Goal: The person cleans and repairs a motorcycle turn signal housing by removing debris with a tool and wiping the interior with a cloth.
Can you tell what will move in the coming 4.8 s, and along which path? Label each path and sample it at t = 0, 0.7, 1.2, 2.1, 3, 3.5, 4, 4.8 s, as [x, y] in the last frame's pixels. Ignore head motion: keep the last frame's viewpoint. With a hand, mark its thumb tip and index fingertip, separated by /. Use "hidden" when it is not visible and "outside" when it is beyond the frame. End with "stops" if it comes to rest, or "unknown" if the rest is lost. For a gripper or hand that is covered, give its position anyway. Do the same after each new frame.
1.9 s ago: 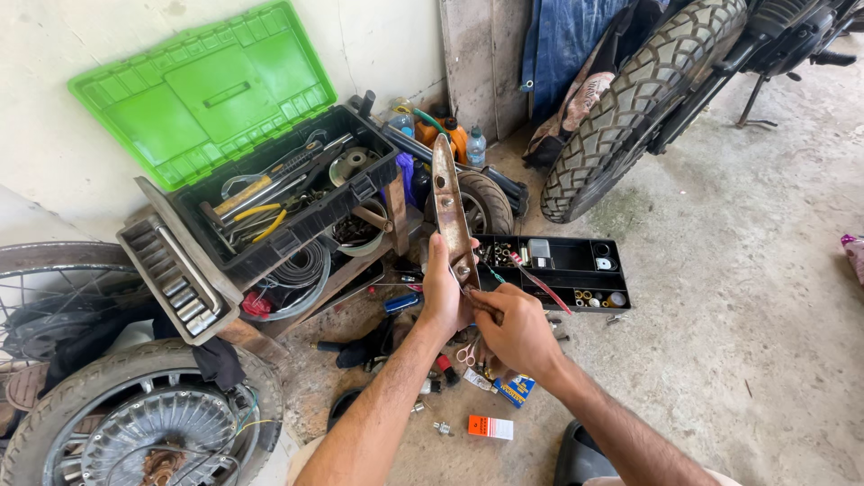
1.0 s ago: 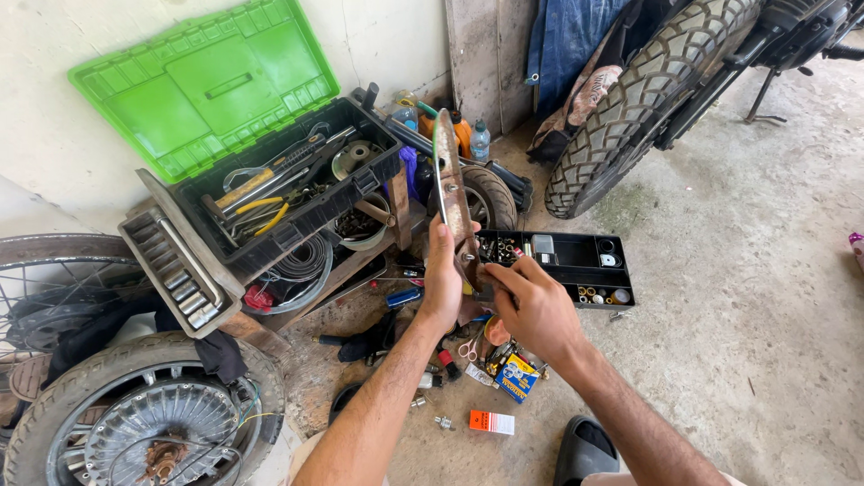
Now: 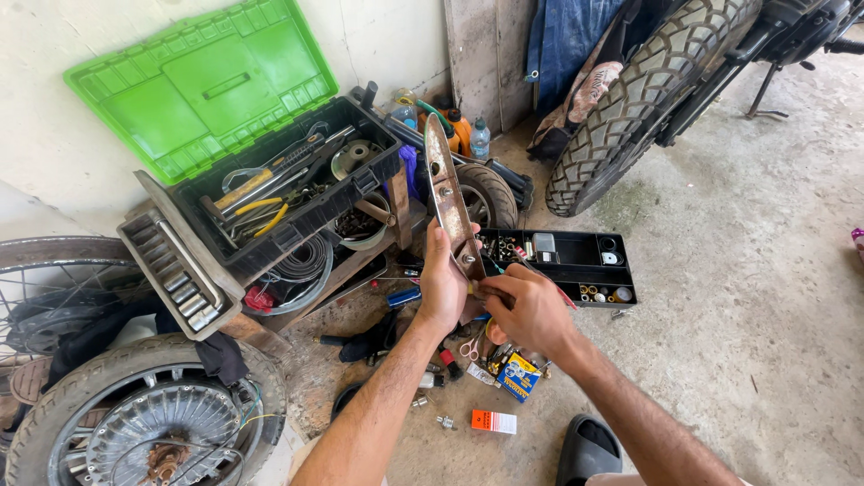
rusty metal turn signal housing: [451, 203] [485, 208] [478, 212] [479, 214] [460, 244] [501, 258] [520, 253] [488, 237]
brown cloth rag: [475, 305] [493, 309] [490, 310] [490, 314] [495, 321] [507, 323] [525, 319] [502, 287]
left hand: [433, 227]/[456, 210] [469, 243]/[484, 219] [463, 242]/[480, 221] [464, 244]/[477, 221] [434, 251]/[463, 248] [467, 279]/[468, 268] [470, 299]/[473, 284] [457, 268]/[448, 272]
right hand: [490, 297]/[484, 283] [490, 278]/[500, 273] [484, 287]/[485, 261] [483, 287]/[485, 274] [482, 274]/[487, 253] [493, 279]/[480, 250] [498, 281]/[499, 246] [499, 255]/[488, 241]

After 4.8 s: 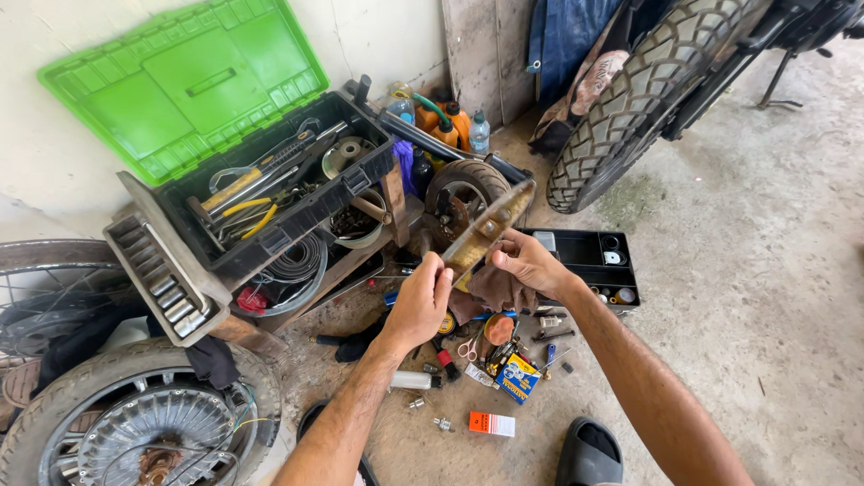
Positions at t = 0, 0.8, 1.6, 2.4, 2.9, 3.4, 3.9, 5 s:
rusty metal turn signal housing: [483, 236] [450, 223] [546, 225] [561, 262] [567, 271] [561, 272] [554, 278] [550, 272]
brown cloth rag: [497, 289] [461, 287] hidden hidden hidden hidden hidden hidden
left hand: [450, 270]/[441, 274] [426, 261]/[420, 268] [502, 279]/[499, 279] [524, 302]/[513, 301] [523, 310]/[521, 295] [513, 312]/[511, 298] [517, 312]/[507, 303] [508, 301]/[496, 297]
right hand: [494, 255]/[484, 239] [475, 271]/[476, 252] [532, 270]/[515, 220] [546, 314]/[536, 251] [547, 316]/[536, 258] [541, 315]/[535, 253] [535, 320]/[528, 258] [532, 312]/[525, 255]

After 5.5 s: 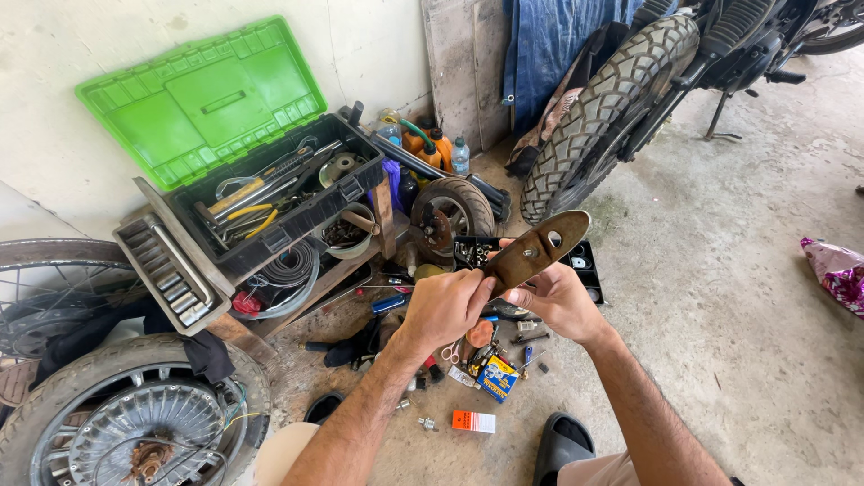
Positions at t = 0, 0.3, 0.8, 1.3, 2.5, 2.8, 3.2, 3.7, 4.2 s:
left hand: [493, 282]/[478, 288] [488, 293]/[486, 277] [488, 294]/[488, 280] [486, 302]/[485, 282] [486, 288]/[473, 284] [485, 275]/[474, 292] [484, 273]/[473, 292] [483, 274]/[474, 290] [484, 288]/[471, 283]

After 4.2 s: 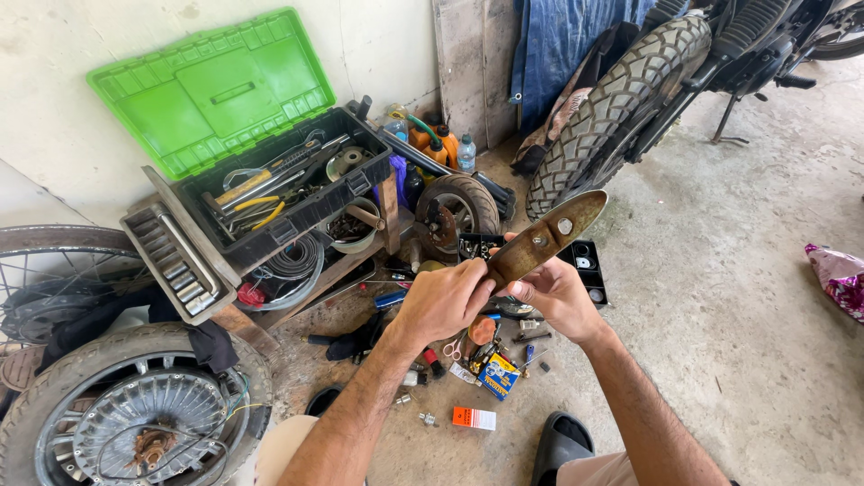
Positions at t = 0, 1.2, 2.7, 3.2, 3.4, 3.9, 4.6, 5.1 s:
rusty metal turn signal housing: [529, 250] [474, 246] [451, 242] [451, 237] [450, 235] [483, 238] [464, 249] [447, 244]
green-handled brush with black head: hidden hidden [483, 281] [508, 245] [512, 233] [499, 259] [488, 271] [480, 267]
left hand: [490, 284]/[477, 279] [467, 244]/[484, 251] [448, 244]/[455, 243] [448, 244]/[459, 245] [445, 234]/[458, 242] [471, 239]/[476, 256] [453, 253]/[450, 275] [438, 247]/[440, 267]
right hand: [511, 286]/[507, 239] [486, 255]/[475, 245] [496, 291]/[497, 290] [513, 251]/[513, 240] [521, 233]/[516, 231] [522, 253]/[512, 244] [504, 267]/[495, 257] [501, 267]/[491, 254]

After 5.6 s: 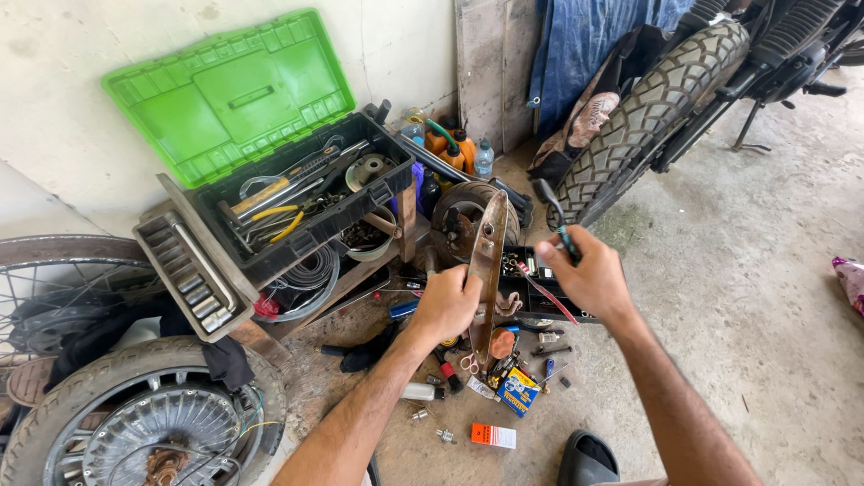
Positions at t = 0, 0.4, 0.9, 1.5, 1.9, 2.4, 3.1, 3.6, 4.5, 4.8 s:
rusty metal turn signal housing: [487, 270] [505, 294] [512, 299] [508, 299] [504, 298] [503, 297] [505, 292] [504, 287] [505, 302] [502, 302]
green-handled brush with black head: [562, 227] [517, 252] [515, 257] [518, 258] [520, 257] [513, 263] [518, 258] [534, 260] [525, 264] [516, 268]
left hand: [478, 274]/[477, 293] [495, 293]/[492, 305] [501, 299]/[494, 310] [498, 297]/[494, 308] [494, 297]/[489, 306] [494, 296]/[484, 307] [493, 296]/[482, 306] [494, 295]/[482, 302] [491, 301]/[484, 314] [489, 299]/[481, 315]
right hand: [543, 250]/[554, 258] [510, 269]/[519, 264] [511, 273]/[519, 259] [511, 276]/[521, 265] [515, 275]/[521, 254] [513, 278]/[511, 263] [511, 276]/[514, 261] [523, 271]/[525, 261] [509, 278]/[529, 271] [512, 282]/[515, 270]

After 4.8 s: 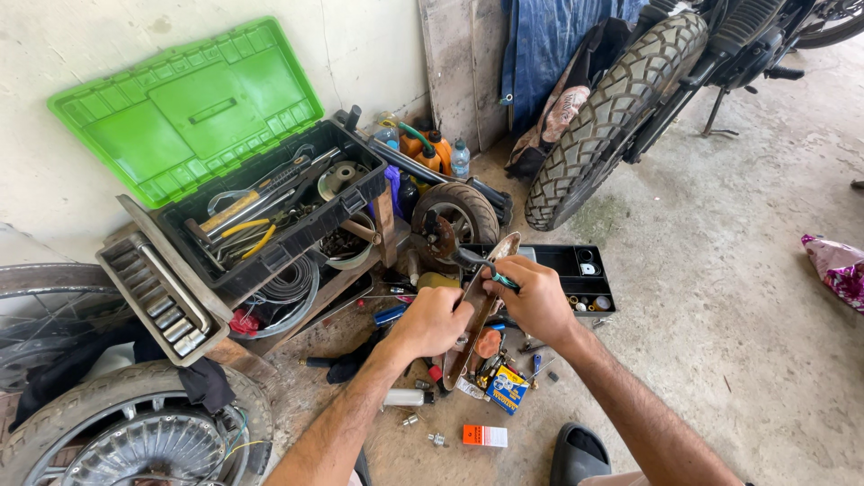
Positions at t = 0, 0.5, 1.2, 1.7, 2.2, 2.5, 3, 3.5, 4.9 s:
rusty metal turn signal housing: [479, 305] [480, 303] [475, 300] [450, 297] [428, 298] [426, 299] [429, 298] [452, 299] [509, 282]
green-handled brush with black head: [491, 270] [505, 261] [490, 255] [469, 255] [452, 253] [451, 253] [442, 264] [467, 258] [527, 240]
left hand: [466, 303]/[460, 319] [469, 301]/[462, 315] [462, 298]/[456, 310] [439, 297]/[430, 311] [416, 297]/[409, 311] [417, 298]/[407, 314] [418, 301]/[410, 313] [444, 297]/[434, 308] [501, 279]/[497, 291]
right hand: [487, 285]/[490, 272] [487, 280]/[496, 273] [479, 276]/[486, 268] [454, 275]/[467, 268] [444, 283]/[436, 263] [434, 272]/[443, 271] [442, 282]/[435, 269] [463, 277]/[461, 268] [520, 261]/[513, 251]

